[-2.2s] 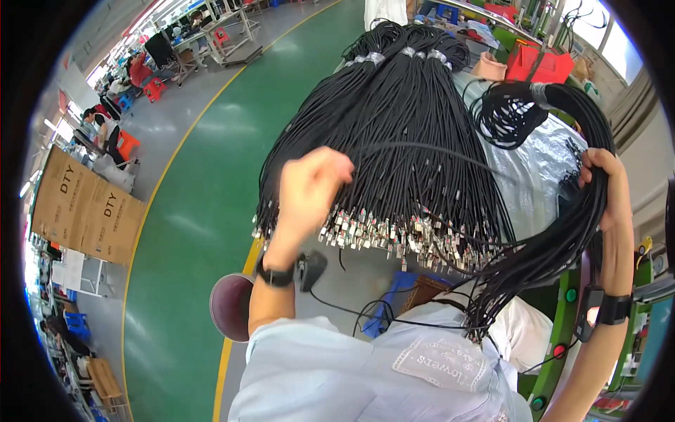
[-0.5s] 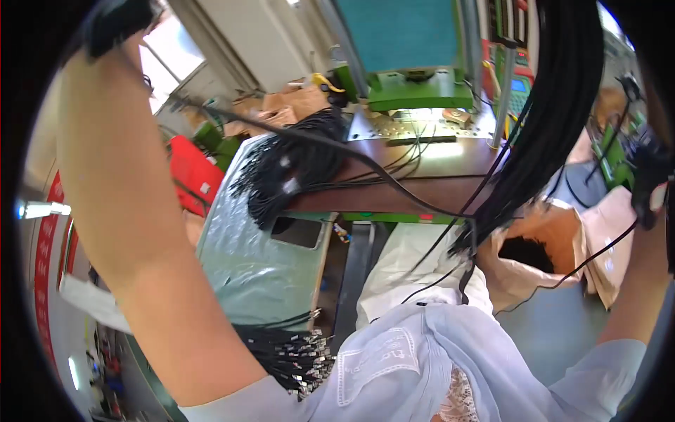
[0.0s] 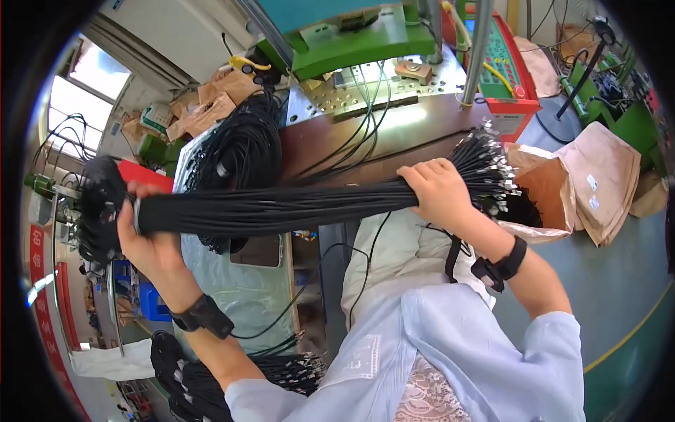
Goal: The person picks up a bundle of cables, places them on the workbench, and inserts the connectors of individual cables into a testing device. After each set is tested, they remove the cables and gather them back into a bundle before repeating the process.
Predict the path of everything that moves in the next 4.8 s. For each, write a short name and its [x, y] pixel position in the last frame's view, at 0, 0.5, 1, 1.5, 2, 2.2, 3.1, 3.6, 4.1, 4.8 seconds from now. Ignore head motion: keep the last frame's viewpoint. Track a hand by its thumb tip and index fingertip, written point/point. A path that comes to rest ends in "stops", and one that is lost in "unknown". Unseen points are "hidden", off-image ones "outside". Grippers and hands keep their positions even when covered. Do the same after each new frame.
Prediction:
tied bundle of black cables with metal plugs: [285, 209] [278, 143] [352, 207] [340, 166] [343, 190] [331, 202] stops
slotted metal fixture bar: [378, 107] [378, 107] [378, 107] [378, 107] [378, 107] [378, 107] [379, 104] [401, 122] [369, 119] [370, 125]
set of four black cables: hidden hidden hidden hidden hidden hidden [379, 145] [438, 152] [384, 171] [372, 181]
left hand: [125, 205]/[129, 186] [126, 135]/[140, 107] [171, 233]/[169, 200] [210, 188]/[213, 178] [215, 208]/[233, 216] [263, 171]/[263, 189] [377, 138]/[371, 134] [437, 132]/[442, 152] [379, 142]/[393, 152] [362, 146]/[378, 155]
right hand: [414, 197]/[403, 164] [413, 206]/[406, 178] [491, 205]/[489, 201] [460, 147]/[472, 157] [441, 166]/[440, 132] [439, 143]/[433, 114] [414, 104]/[406, 100] [432, 117]/[423, 113] [401, 126]/[390, 112] [382, 131]/[376, 122]

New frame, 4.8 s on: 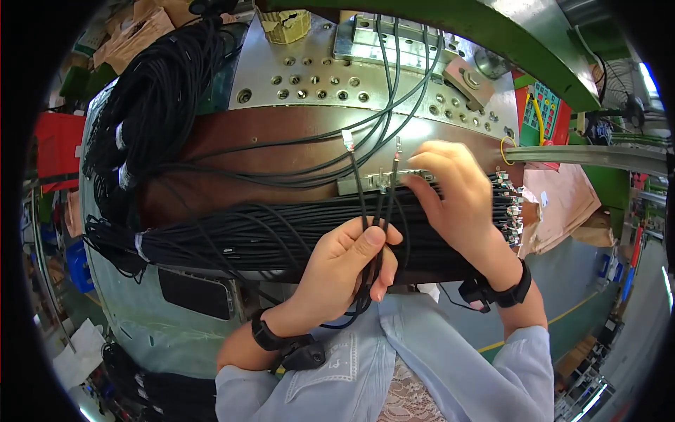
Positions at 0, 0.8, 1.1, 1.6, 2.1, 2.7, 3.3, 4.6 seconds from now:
slotted metal fixture bar: [399, 179] [392, 178] [392, 176] [396, 175] [392, 177] [391, 176] [400, 184] [385, 176]
set of four black cables: [327, 158] [327, 158] [327, 158] [327, 158] [327, 158] [327, 158] [368, 138] hidden
set of four black cables: [372, 253] [378, 248] [381, 251] [387, 251] [401, 256] [416, 262] [416, 262] [395, 268]
left hand: [380, 223]/[399, 239] [381, 207]/[406, 233] [384, 206]/[410, 231] [401, 205]/[425, 232] [414, 225]/[427, 262] [345, 50]/[363, 59] [409, 50]/[431, 77] [257, 151]/[286, 182]
right hand: [403, 175]/[404, 165] [406, 182]/[414, 173] [409, 181]/[412, 173] [418, 183]/[418, 172] [438, 178]/[435, 169] [452, 178]/[455, 169] [455, 180]/[455, 168] [425, 180]/[417, 162]

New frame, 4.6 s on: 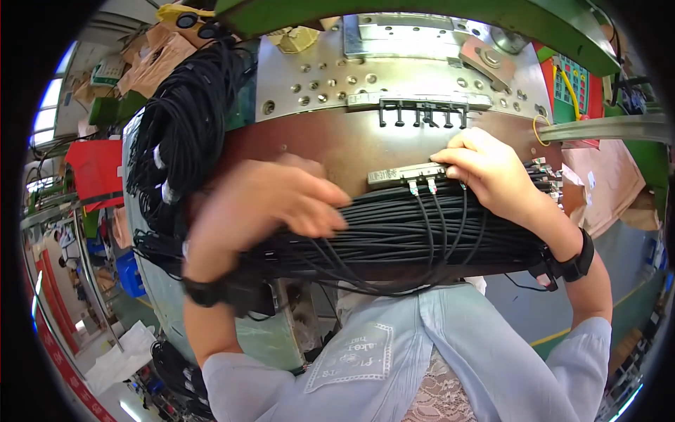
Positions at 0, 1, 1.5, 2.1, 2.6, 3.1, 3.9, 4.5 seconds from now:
slotted metal fixture bar: [424, 172] [424, 67] [420, 21] [419, 31] hidden hidden hidden hidden
slotted metal fixture bar: [420, 101] [420, 101] [420, 101] [420, 101] [420, 101] [420, 101] [408, 107] [450, 131]
set of four black cables: [432, 264] [387, 132] [394, 132] [371, 150] stops
set of four black cables: hidden hidden hidden hidden hidden hidden [320, 201] [514, 207]
left hand: [289, 162]/[322, 187] [388, 36]/[386, 21] [370, 37]/[370, 13] [330, 269]/[325, 254] [332, 256]/[329, 242] [489, 250]/[491, 197] [331, 206]/[326, 198] [531, 225]/[520, 243]
right hand: [458, 174]/[448, 156] [442, 27]/[453, 32] [461, 31]/[463, 33] [510, 257]/[510, 242] unknown

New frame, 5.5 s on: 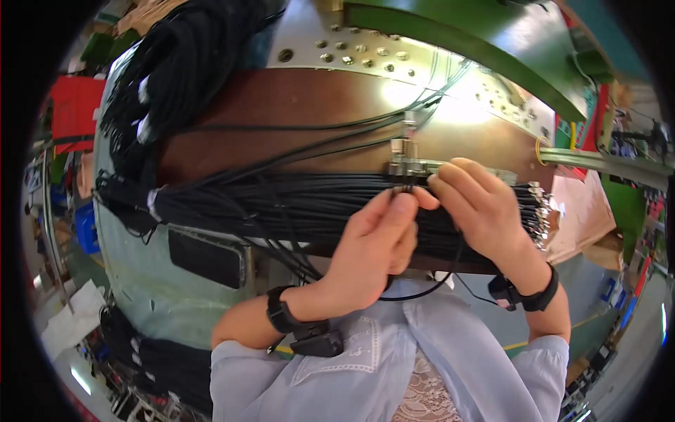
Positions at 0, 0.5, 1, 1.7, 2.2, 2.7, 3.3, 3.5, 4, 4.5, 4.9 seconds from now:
slotted metal fixture bar: hidden hidden hidden hidden hidden hidden hidden hidden hidden [421, 95] [445, 105]
set of four black cables: [353, 132] [353, 132] [353, 132] [353, 132] [353, 132] [401, 106] [414, 101] [420, 98] [437, 88] [71, 122] [193, 81]
set of four black cables: [395, 227] [436, 243] [429, 246] [454, 252] [464, 257] [464, 257] [464, 257] [464, 257] [464, 257] [464, 257] [447, 250]
black comb-shaped plastic runner: hidden hidden hidden hidden hidden hidden hidden hidden hidden [423, 104] [445, 118]
left hand: [393, 194]/[424, 202] [445, 215]/[468, 240] [444, 228]/[455, 256] [478, 223]/[471, 259] [387, 84]/[387, 85] [431, 58]/[436, 82] [435, 61]/[444, 83] [440, 63]/[446, 88] [456, 45]/[464, 69] unknown
right hand: [447, 204]/[438, 184] [471, 189]/[473, 173] [456, 189]/[449, 180] [490, 179]/[492, 174] [490, 184]/[499, 178] [487, 182]/[494, 178] [466, 104]/[465, 99] [484, 72]/[488, 64] [479, 46]/[479, 47] [456, 114]/[451, 96] [464, 178]/[461, 160]

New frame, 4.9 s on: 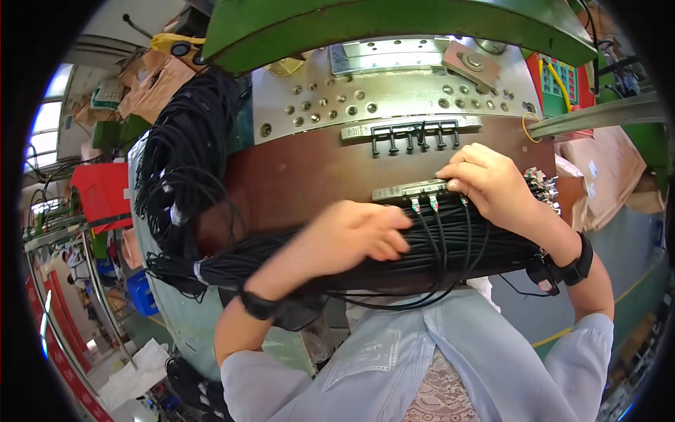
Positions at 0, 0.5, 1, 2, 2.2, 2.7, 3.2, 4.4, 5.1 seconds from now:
tied bundle of black cables with metal plugs: [359, 266] [359, 266] [359, 266] [359, 266] [359, 266] [359, 266] [352, 239] [387, 241] [387, 241]
slotted metal fixture bar: [411, 127] [411, 127] [411, 127] [411, 127] [411, 127] [411, 127] [411, 127] [411, 125] [463, 186]
slotted metal fixture bar: [427, 189] [417, 40] hidden hidden hidden hidden hidden hidden hidden
set of four black cables: [448, 264] [369, 113] [391, 149] [395, 171] stops
set of four black cables: hidden hidden hidden hidden hidden hidden hidden [510, 210] [429, 249]
left hand: [397, 213]/[406, 233] [383, 32]/[390, 48] [353, 57]/[349, 53] [320, 292]/[316, 278] [318, 285]/[317, 275] [363, 322]/[364, 302] [311, 245]/[278, 212] [531, 212]/[525, 231] [431, 258]/[449, 263]
right hand: [452, 190]/[444, 174] [442, 52]/[435, 45] [430, 53]/[435, 49] [508, 266]/[517, 248] [511, 258]/[520, 240] [504, 294]/[508, 281] [501, 228]/[503, 170] [477, 130]/[465, 106] [494, 185]/[486, 169]

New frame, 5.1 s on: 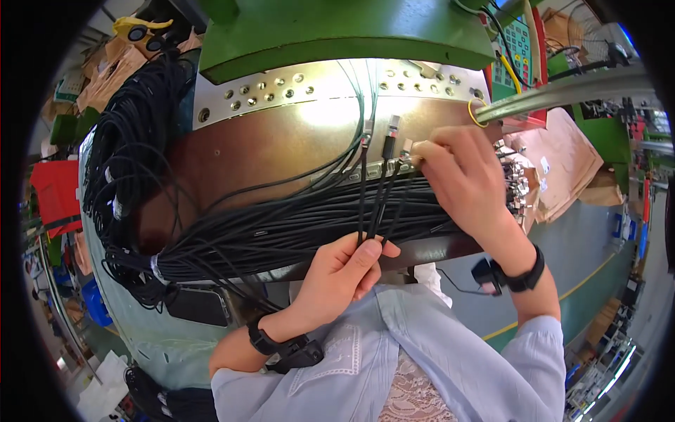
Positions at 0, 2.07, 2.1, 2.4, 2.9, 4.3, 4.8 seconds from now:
slotted metal fixture bar: [406, 166] [395, 171] [395, 171] [374, 170] [373, 173] [391, 172] [392, 173]
set of four black cables: [337, 164] [337, 164] [337, 164] [337, 164] [337, 164] [337, 164] [368, 138]
set of four black cables: [371, 234] [394, 248] [393, 247] [404, 241] [403, 247] [409, 252] [409, 252]
left hand: [373, 243]/[394, 250] [395, 216]/[420, 236] [396, 223]/[418, 241] [404, 224]/[419, 247] [409, 229]/[419, 255] [286, 58]/[304, 61] [318, 33]/[364, 39]
right hand: [441, 167]/[432, 149] [433, 163]/[429, 157] [440, 155]/[436, 149] [426, 167]/[420, 164] [425, 166]/[422, 165] [423, 177]/[438, 166] [424, 180]/[440, 172]

